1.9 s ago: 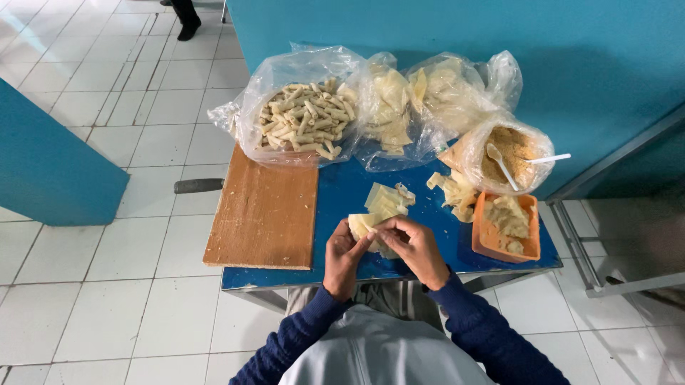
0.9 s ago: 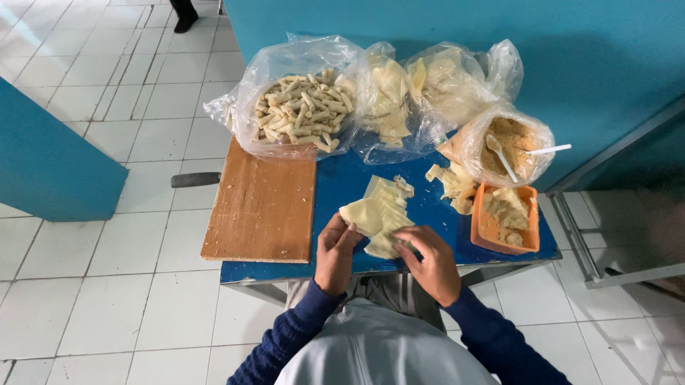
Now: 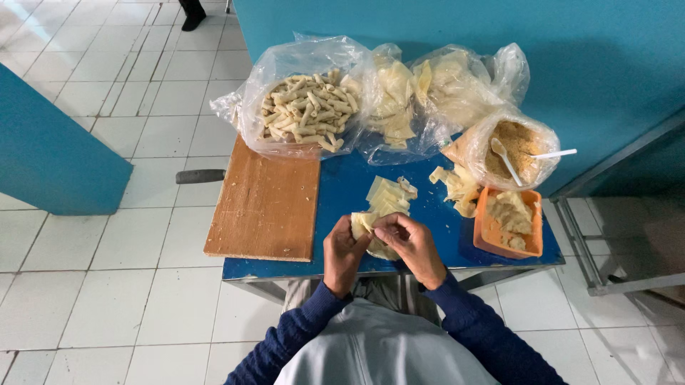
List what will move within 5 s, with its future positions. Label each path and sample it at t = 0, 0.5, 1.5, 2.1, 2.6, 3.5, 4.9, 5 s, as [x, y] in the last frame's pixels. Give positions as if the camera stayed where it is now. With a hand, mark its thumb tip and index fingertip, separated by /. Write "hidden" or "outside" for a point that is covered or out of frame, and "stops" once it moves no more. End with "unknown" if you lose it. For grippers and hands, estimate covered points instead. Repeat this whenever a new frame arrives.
wedge-shaped stack of pastry wrappers: [362, 224] [362, 227] [298, 223] stops
thin pastry wrapper: hidden [377, 228] [388, 243] [390, 251] [387, 249] [397, 246] stops
left hand: [372, 233]/[369, 220] [370, 231]/[365, 231] [357, 265]/[373, 243] [369, 278]/[375, 260] [367, 259]/[371, 243] [386, 275]/[390, 243] [386, 272]/[384, 240] [385, 272]/[383, 241]
right hand: [381, 230]/[378, 230] [391, 230]/[388, 231] [396, 269]/[392, 257] [403, 263]/[403, 249] [394, 262]/[396, 252] [497, 228]/[504, 202] [421, 249]/[394, 226] [426, 246]/[401, 221]

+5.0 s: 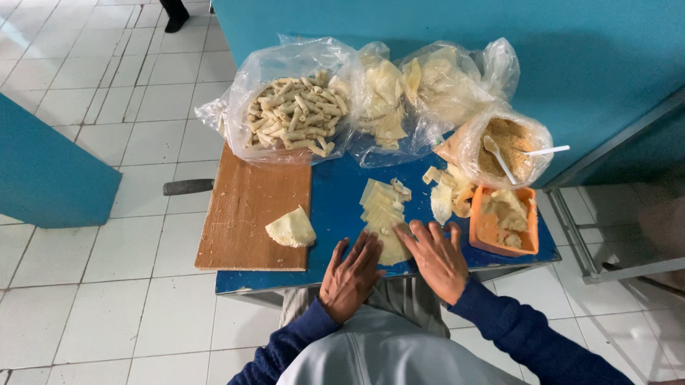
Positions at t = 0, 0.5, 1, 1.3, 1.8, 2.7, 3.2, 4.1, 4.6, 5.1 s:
white plastic spoon: [499, 158] [499, 158] [499, 158] [499, 158] [499, 158] [499, 158] [499, 158] [499, 158] [499, 159] [491, 170]
left hand: [381, 273]/[379, 242] [384, 269]/[380, 247] [389, 271]/[379, 249] [384, 257]/[375, 220] [381, 246]/[374, 220] [387, 242]/[374, 221] [387, 243]/[375, 222] [382, 234]/[372, 218] [376, 224]/[375, 212] [409, 193]/[414, 187]
right hand: [422, 245]/[396, 221] [417, 244]/[384, 222] [419, 226]/[394, 202] [407, 229]/[379, 206] [414, 226]/[381, 207] [398, 195]/[361, 173] [390, 192]/[360, 175] [496, 169]/[484, 153] [505, 173]/[510, 154] [502, 182]/[497, 171]

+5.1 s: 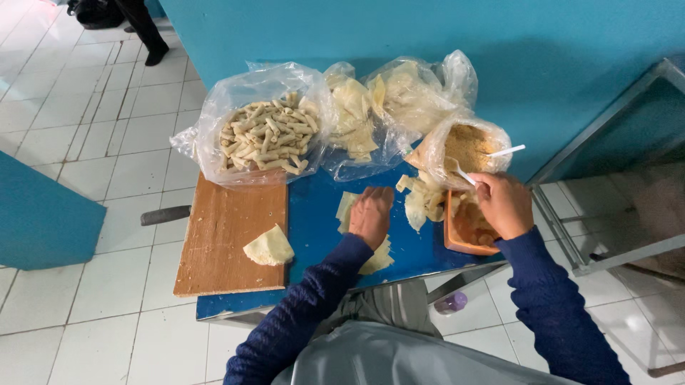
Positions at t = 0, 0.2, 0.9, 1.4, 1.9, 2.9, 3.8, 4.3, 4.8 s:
white plastic spoon: [462, 173] [466, 172] [395, 260] [391, 261] [468, 168] [467, 175] stops
thin pastry wrapper: [378, 260] [378, 260] [378, 260] [378, 260] [375, 259] [371, 263] [370, 252] [368, 242] [370, 243]
left hand: [389, 202]/[393, 196] [390, 212]/[398, 197] [355, 269]/[343, 266] [357, 264]/[352, 263] [364, 275]/[363, 261] [374, 284]/[366, 261] [368, 267]/[365, 261] [362, 254]/[363, 253] [364, 258]/[365, 251]
right hand: [477, 183]/[471, 173] [482, 182]/[476, 173] [422, 269]/[407, 256] [432, 281]/[409, 259] [482, 176]/[480, 158] [392, 272]/[383, 260] [377, 261]/[375, 253] [375, 253]/[373, 250] [387, 256]/[378, 241]

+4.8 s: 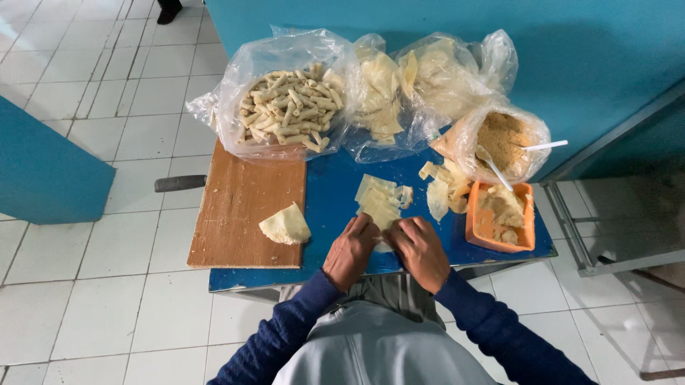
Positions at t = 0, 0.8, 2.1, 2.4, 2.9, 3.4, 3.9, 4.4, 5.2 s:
white plastic spoon: [493, 167] [493, 167] [492, 165] [500, 170] [508, 163] [407, 225] [403, 231] [405, 227] [488, 141]
thin pastry wrapper: [384, 229] [393, 203] hidden hidden hidden hidden hidden hidden hidden
left hand: [375, 243]/[377, 235] [383, 263]/[385, 237] [386, 261]/[391, 239] [384, 261]/[390, 239] [370, 247]/[371, 233] [366, 240]/[359, 234] [364, 237]/[364, 234] [364, 237]/[362, 235] [364, 237]/[362, 229]
right hand: [398, 243]/[391, 227] [398, 223]/[375, 193] [498, 179]/[503, 163] [513, 177]/[509, 168] [524, 178]/[523, 168] [429, 235]/[423, 227] [427, 236]/[416, 229] [425, 231]/[418, 224] [462, 200]/[458, 187]

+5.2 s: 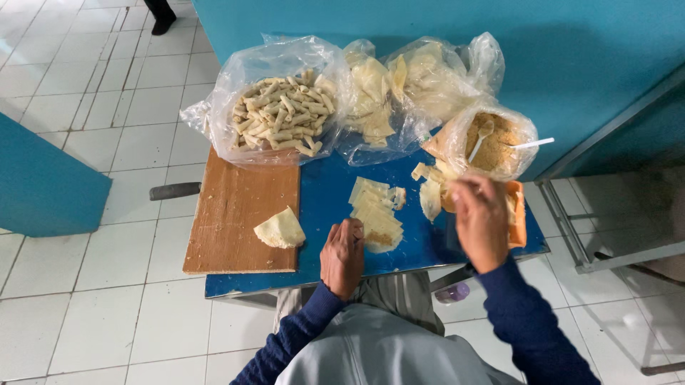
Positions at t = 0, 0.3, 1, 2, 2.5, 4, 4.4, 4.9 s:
thin pastry wrapper: [380, 235] [379, 236] [378, 234] [381, 229] [379, 226] [378, 224] [375, 225] [383, 203]
left hand: [360, 239]/[358, 231] [358, 241]/[356, 229] [362, 238]/[362, 235] [372, 235]/[371, 235] [372, 235]/[371, 232] [371, 232]/[373, 224] [372, 229]/[370, 222] [368, 251]/[373, 233]
right hand: [455, 200]/[451, 187] [401, 238]/[404, 231] [401, 242]/[391, 231] [392, 230]/[399, 231] [389, 240]/[383, 230] [383, 234]/[383, 225] [386, 231]/[383, 218] [397, 219]/[373, 198]

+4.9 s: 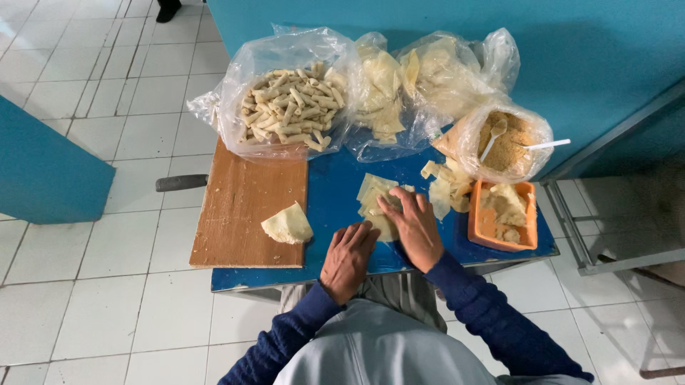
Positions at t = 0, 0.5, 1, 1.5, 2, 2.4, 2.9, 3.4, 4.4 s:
white plastic spoon: [492, 139] [492, 139] [492, 139] [492, 139] [489, 138] [509, 139] [502, 171] [497, 167] [401, 227]
left hand: [373, 248]/[378, 230] [368, 250]/[379, 229] [379, 235]/[377, 228] [368, 237]/[360, 225] [367, 234]/[363, 229] [367, 236]/[370, 228] [367, 230]/[364, 228] [366, 234]/[364, 221] [371, 231]/[368, 216]
right hand: [403, 217]/[379, 195] [388, 203]/[380, 172] [367, 97]/[355, 70] [508, 155]/[502, 146] [479, 141]/[486, 129] [515, 150]/[518, 135] [515, 174]/[509, 168] [513, 178]/[504, 169] [433, 236]/[417, 222]

